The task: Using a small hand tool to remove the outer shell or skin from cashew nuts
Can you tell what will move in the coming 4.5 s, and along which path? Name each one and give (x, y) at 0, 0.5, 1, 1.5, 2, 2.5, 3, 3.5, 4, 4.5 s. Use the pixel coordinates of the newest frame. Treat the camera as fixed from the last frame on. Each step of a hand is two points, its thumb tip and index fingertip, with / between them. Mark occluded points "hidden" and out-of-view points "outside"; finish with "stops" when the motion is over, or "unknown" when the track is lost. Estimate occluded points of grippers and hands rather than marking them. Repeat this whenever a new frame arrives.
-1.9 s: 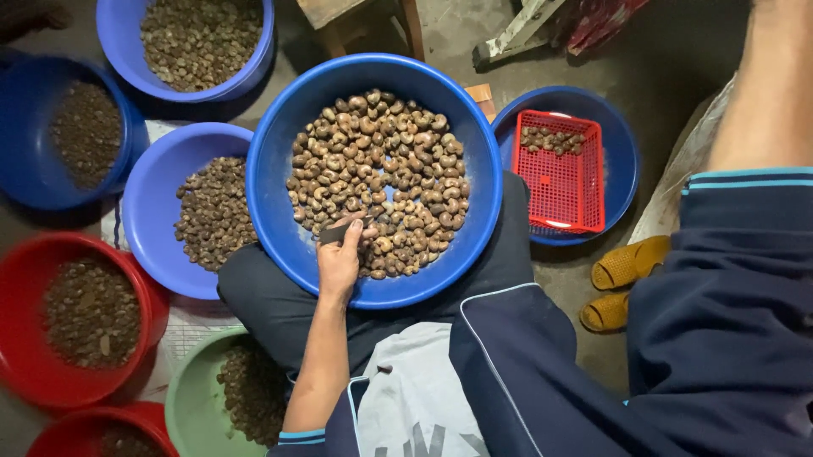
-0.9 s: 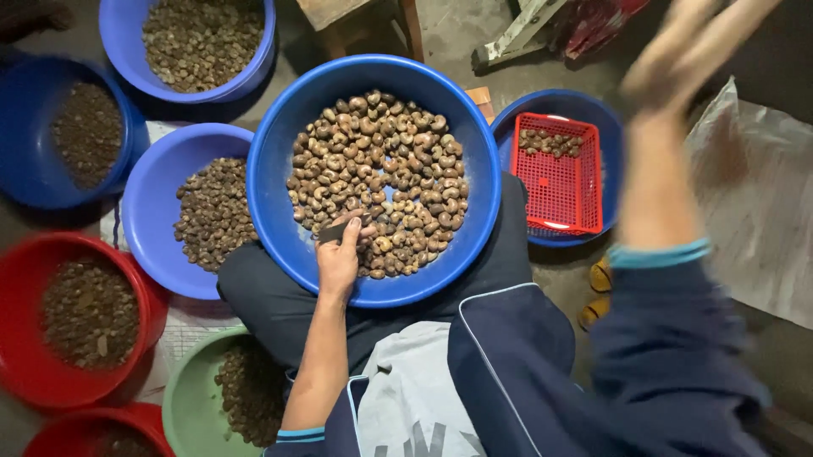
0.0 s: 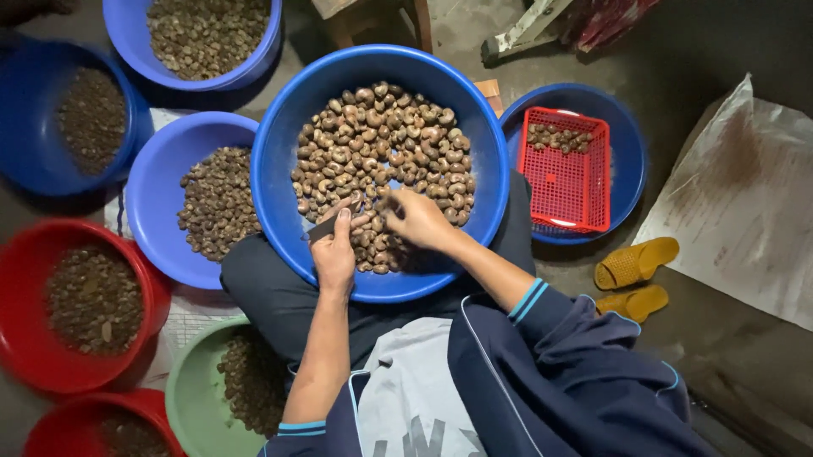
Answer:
small dark peeling knife: (328, 227) (345, 226) (349, 226) (344, 228) (338, 224) (338, 221) (330, 227) (346, 226) stops
brown cashew nut: (385, 203) (383, 204) (383, 202) (378, 209) (522, 159) hidden hidden hidden hidden hidden
left hand: (344, 213)/(349, 202) (370, 215)/(375, 205) (370, 214)/(377, 203) (370, 214)/(377, 205) (355, 215)/(361, 206) (359, 216)/(361, 204) (349, 215)/(351, 204) (370, 213)/(372, 202) stops
right hand: (386, 219)/(387, 208) (392, 208)/(390, 196) (392, 205)/(388, 194) (389, 213)/(387, 202) (516, 158)/(522, 151) (500, 151)/(500, 137) (386, 186)/(385, 176) (384, 211)/(379, 194) stops

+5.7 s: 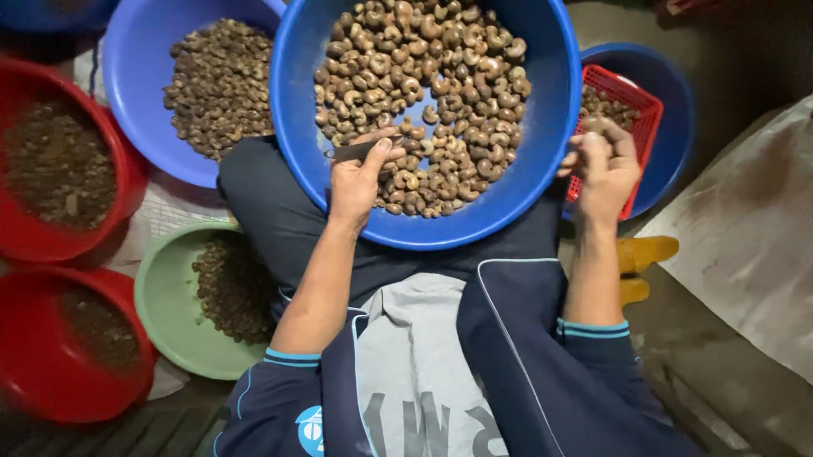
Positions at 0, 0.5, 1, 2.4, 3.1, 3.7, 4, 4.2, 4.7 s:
small dark peeling knife: (360, 150) (365, 151) (355, 152) (361, 161) (367, 157) (370, 159) (372, 164) (358, 156) (356, 152)
brown cashew nut: hidden hidden hidden (409, 140) (412, 142) (412, 143) (417, 150) (449, 135) hidden
left hand: (388, 144)/(391, 133) (388, 147)/(393, 133) (384, 142)/(391, 133) (395, 149)/(405, 137) (395, 148)/(402, 139) (400, 149)/(408, 140) (407, 153)/(412, 143) (388, 144)/(397, 135) (383, 145)/(385, 129)
right hand: (592, 132)/(598, 121) (502, 96)/(503, 73) (430, 137)/(435, 117) (419, 146)/(417, 139) (413, 152)/(420, 133) (412, 154)/(417, 132) (407, 162)/(416, 139) (444, 146)/(454, 126) (622, 151)/(646, 143)

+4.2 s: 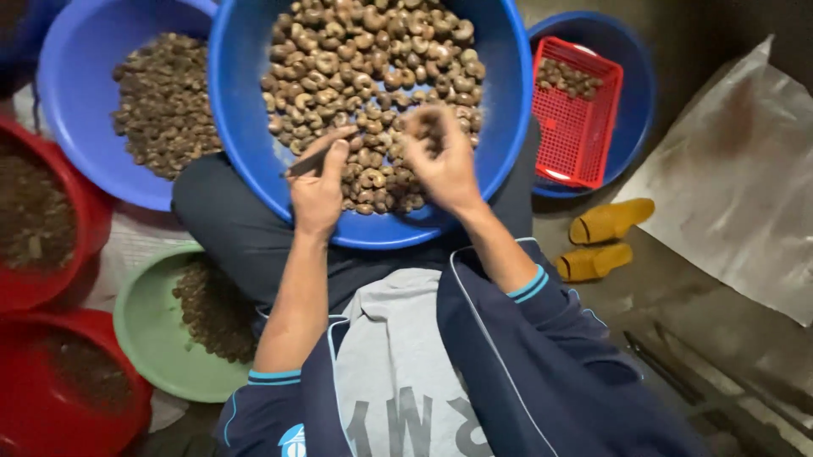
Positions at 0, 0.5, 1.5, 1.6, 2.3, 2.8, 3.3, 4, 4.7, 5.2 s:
brown cashew nut: hidden hidden (464, 47) (462, 47) (369, 140) (369, 139) (367, 139) (368, 140) (369, 145) (376, 137)
left hand: (344, 145)/(351, 134) (340, 146)/(340, 129) (343, 151)/(347, 136) (343, 151)/(347, 136) (351, 148)/(357, 136) (353, 151)/(361, 140) (346, 147)/(353, 134) (344, 147)/(353, 136) (357, 152)/(363, 141) (361, 152)/(365, 137)
right hand: (402, 139)/(409, 117) (586, 119)/(610, 108) (459, 79)/(453, 52) (462, 81)/(454, 54) (375, 146)/(380, 136) (376, 147)/(379, 131) (375, 149)/(373, 131) (379, 150)/(378, 138) (367, 156)/(369, 135) (383, 144)/(369, 121)

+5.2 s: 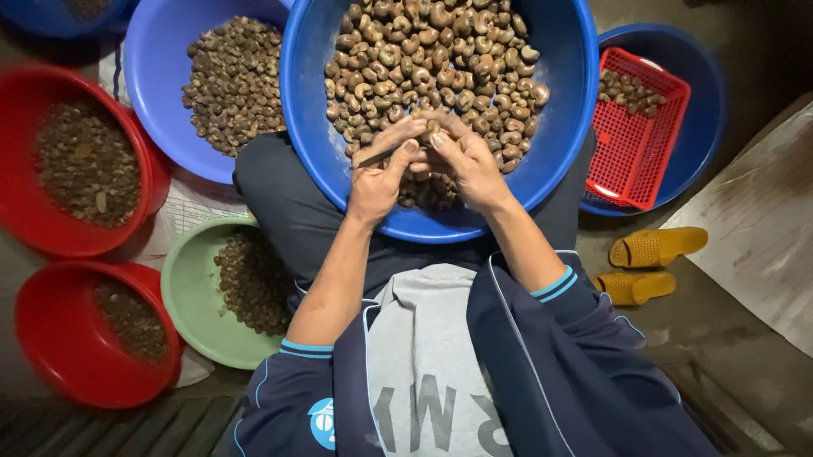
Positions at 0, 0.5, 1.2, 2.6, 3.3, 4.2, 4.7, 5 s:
small dark peeling knife: (381, 155) (380, 152) (370, 144) (379, 150) (372, 150) (367, 148) stops
left hand: (417, 141)/(423, 127) (413, 141)/(421, 126) (397, 135)/(403, 121) (411, 137)/(418, 125) (403, 135)/(411, 124) (395, 134)/(408, 122) stops
right hand: (438, 137)/(426, 113) (443, 140)/(436, 118) (652, 112)/(691, 82) (422, 141)/(427, 114) (421, 144)/(426, 120) (421, 141)/(425, 120) (418, 143)/(422, 126) (414, 147)/(422, 127)

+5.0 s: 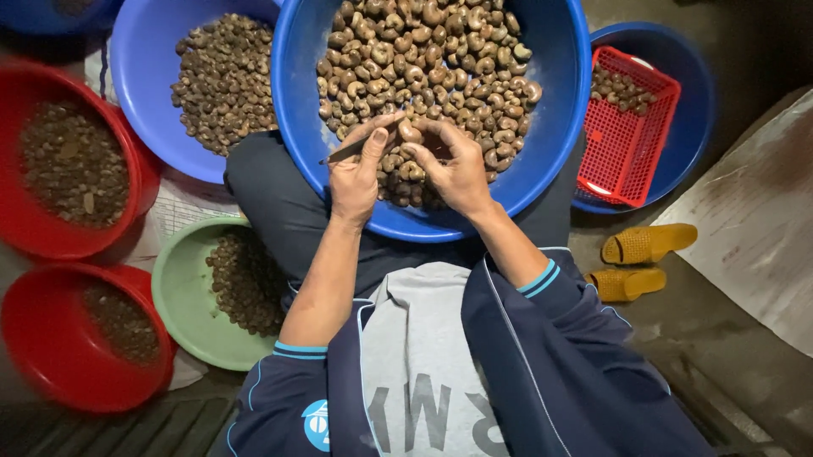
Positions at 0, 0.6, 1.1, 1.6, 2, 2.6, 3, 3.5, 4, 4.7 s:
small dark peeling knife: (353, 149) (368, 154) (361, 142) (357, 141) (357, 142) (367, 146) (374, 150) (372, 153) (377, 154) (379, 156)
brown cashew nut: (409, 132) (419, 131) (546, 105) hidden hidden hidden hidden hidden hidden hidden
brown cashew nut: hidden hidden hidden hidden hidden (438, 123) (425, 137) stops
left hand: (385, 133)/(396, 120) (403, 144)/(411, 129) (383, 133)/(391, 118) (379, 132)/(388, 119) (379, 132)/(387, 122) (396, 139)/(406, 130) (411, 140)/(420, 133) (409, 144)/(418, 133) (414, 144)/(420, 135) (415, 147)/(419, 139)
right hand: (405, 146)/(413, 126) (420, 138)/(409, 133) (545, 113)/(541, 97) (634, 105)/(658, 77) (517, 86)/(521, 73) (437, 145)/(439, 104) (427, 152)/(430, 118) (432, 155)/(433, 119) (426, 157)/(428, 123) (421, 148)/(423, 128)

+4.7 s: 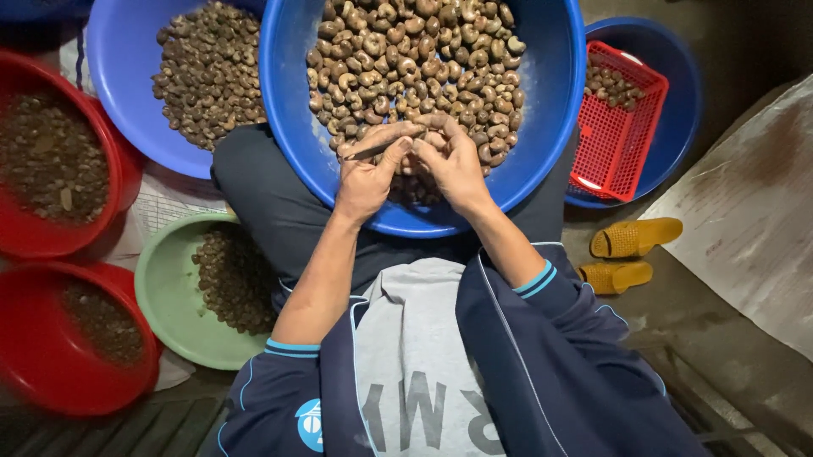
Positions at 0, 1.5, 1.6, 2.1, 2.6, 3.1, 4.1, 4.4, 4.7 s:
small dark peeling knife: (375, 150) (359, 138) (360, 138) (363, 138) (368, 144) (366, 146) (365, 146) (371, 141) (358, 136)
brown cashew nut: hidden hidden hidden hidden (420, 129) (424, 129) (416, 134) (439, 125) (624, 101)
left hand: (412, 141)/(415, 132) (386, 131)/(390, 115) (387, 130)/(390, 116) (391, 129)/(396, 117) (404, 131)/(413, 122) (404, 132)/(413, 123) (403, 134)/(412, 126) (400, 135)/(408, 127) (386, 127)/(393, 115)
right hand: (416, 142)/(418, 122) (628, 101)/(652, 80) (589, 85)/(598, 66) (449, 131)/(460, 118) (421, 140)/(420, 110) (431, 138)/(427, 114) (413, 148)/(422, 121) (432, 139)/(443, 114) (613, 110)/(636, 91)

